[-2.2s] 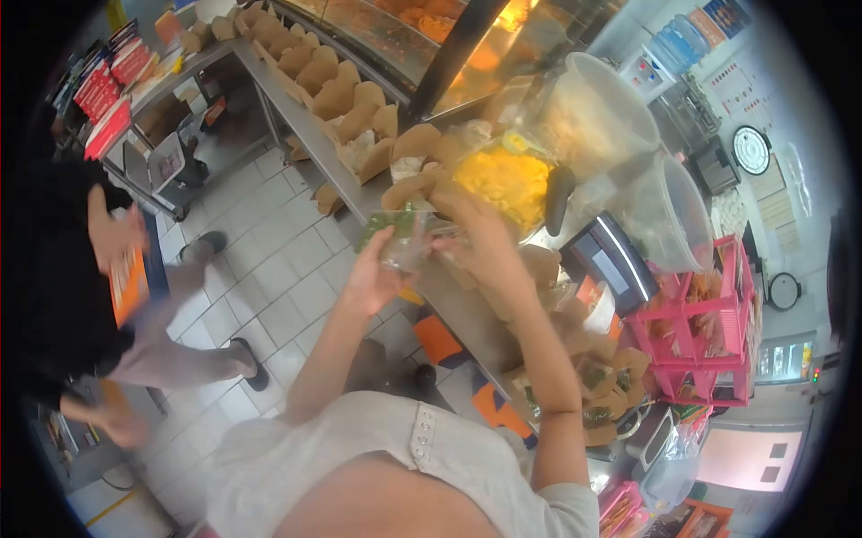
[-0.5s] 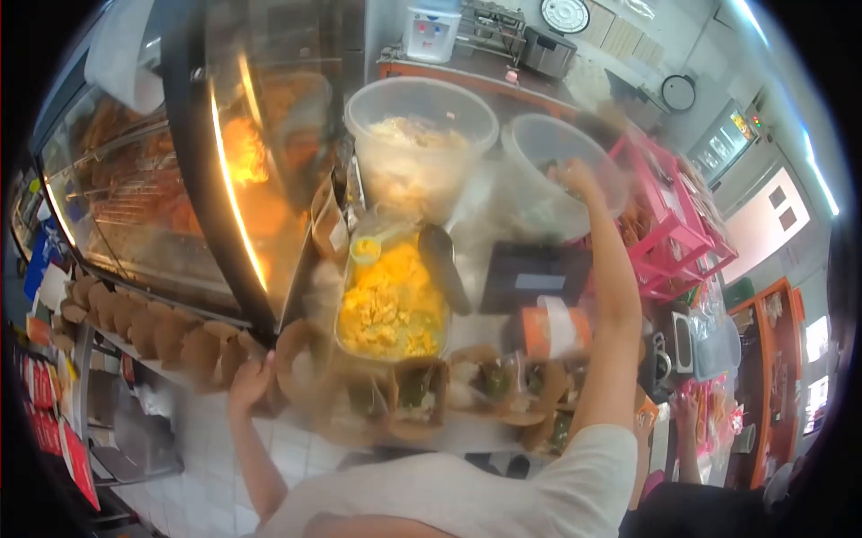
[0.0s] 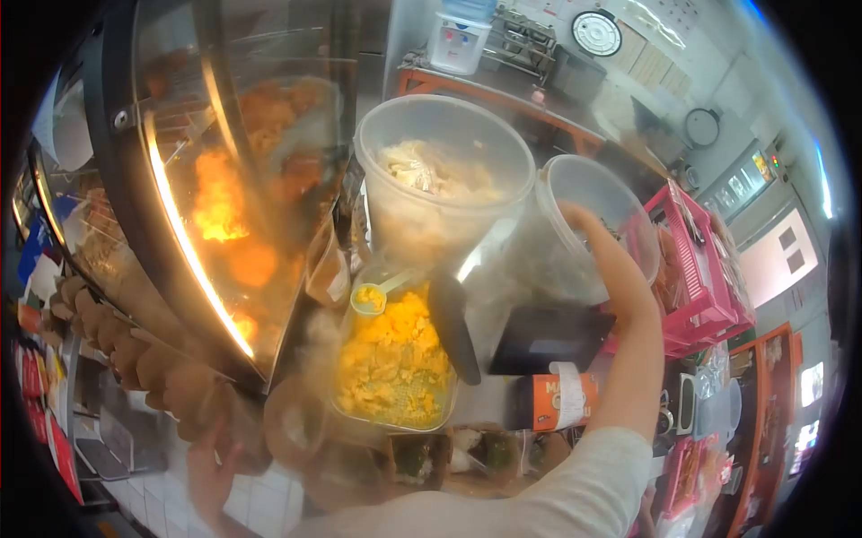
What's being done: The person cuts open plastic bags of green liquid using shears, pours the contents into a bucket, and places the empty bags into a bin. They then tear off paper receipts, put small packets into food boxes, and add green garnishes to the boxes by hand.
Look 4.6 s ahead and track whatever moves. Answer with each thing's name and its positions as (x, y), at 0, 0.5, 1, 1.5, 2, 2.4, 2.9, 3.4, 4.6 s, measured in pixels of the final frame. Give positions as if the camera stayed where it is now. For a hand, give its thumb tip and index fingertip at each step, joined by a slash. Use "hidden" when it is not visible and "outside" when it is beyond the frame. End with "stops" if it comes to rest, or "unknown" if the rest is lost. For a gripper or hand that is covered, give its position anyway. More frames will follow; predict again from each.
bunch of clear packets of green garnish: hidden (598, 212) (235, 408) (137, 454) (117, 424) (114, 416) (100, 415) (83, 401) (85, 381)
left hand: (239, 451)/(223, 424) (238, 430)/(222, 397) (207, 530)/(179, 385) (125, 441)/(132, 429) (102, 418)/(108, 411) (99, 412)/(105, 402) (88, 415)/(91, 402) (76, 384)/(83, 377) (77, 366)/(84, 351)
right hand: (544, 227)/(540, 213) (613, 185)/(616, 179) (263, 422)/(258, 398) (137, 450)/(135, 440) (126, 382)/(131, 381) (155, 391)/(159, 385) (126, 383)/(123, 379) (93, 379)/(92, 368) (109, 338)/(100, 318)

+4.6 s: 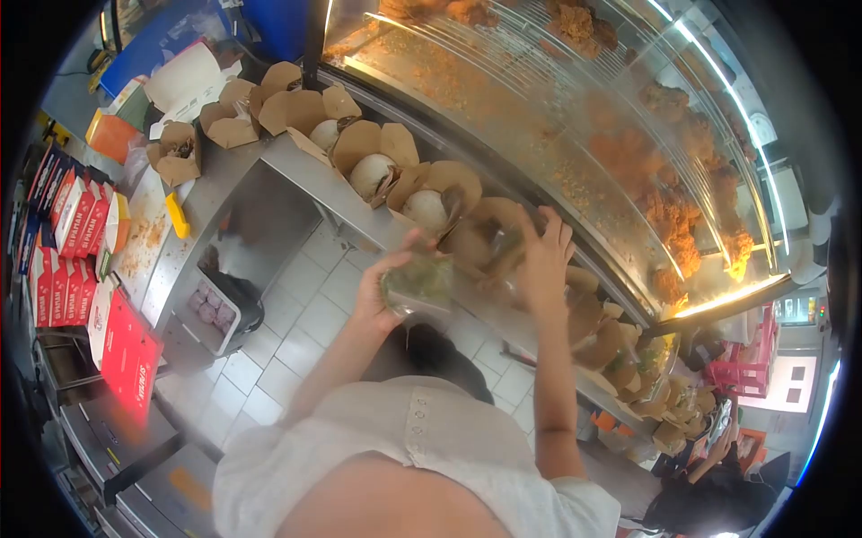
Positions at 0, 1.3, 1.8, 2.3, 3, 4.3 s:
bunch of clear packets of green garnish: (419, 285) (301, 257) (282, 175) (270, 116) (193, 134) hidden
left hand: (406, 255)/(420, 232) (282, 233)/(298, 202) (269, 149)/(290, 130) (252, 109)/(267, 105) (186, 126)/(200, 113) (597, 400)/(644, 408)
right hand: (537, 245)/(534, 213) (363, 140)/(370, 137) (288, 171)/(292, 150) (280, 96)/(288, 88) (231, 90)/(233, 76) (585, 440)/(601, 414)

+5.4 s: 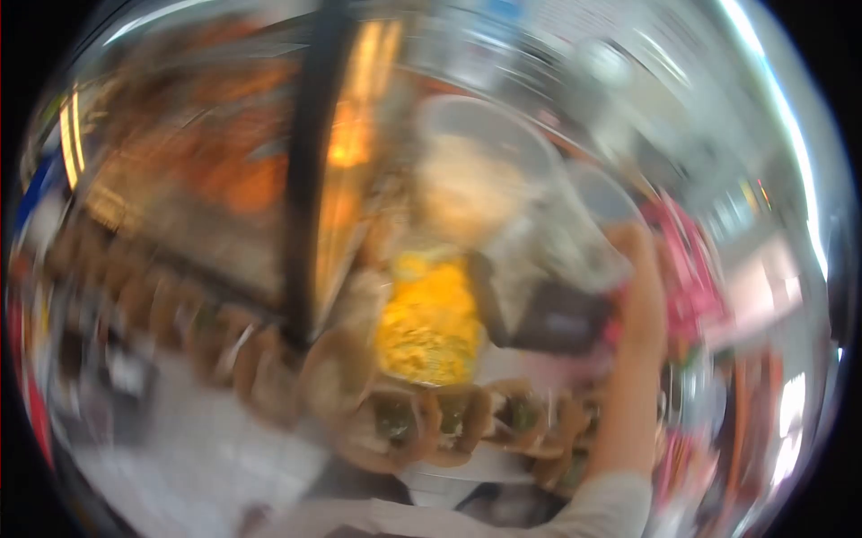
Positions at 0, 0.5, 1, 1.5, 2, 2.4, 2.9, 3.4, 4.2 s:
dark green cucumber: (485, 299) (485, 299) (485, 299) (485, 299) (485, 299) (489, 301) (496, 285) (506, 368) (32, 267)
small green garnish packet: hidden (42, 314) (28, 271) hidden hidden hidden hidden hidden hidden
left hand: (262, 494)/(259, 492) (261, 533)/outside (119, 492)/(121, 494) (59, 367)/(74, 369) (278, 509)/(289, 499) (388, 476)/(389, 475) (359, 380)/(354, 376) (293, 443)/(287, 445) unknown
right hand: (616, 224)/(613, 221) (28, 282)/(30, 246) (32, 266)/(30, 264) (59, 400)/(51, 372) outside (507, 343)/(516, 330) (502, 313)/(507, 312) (478, 495)/(450, 430) (21, 308)/(22, 295)

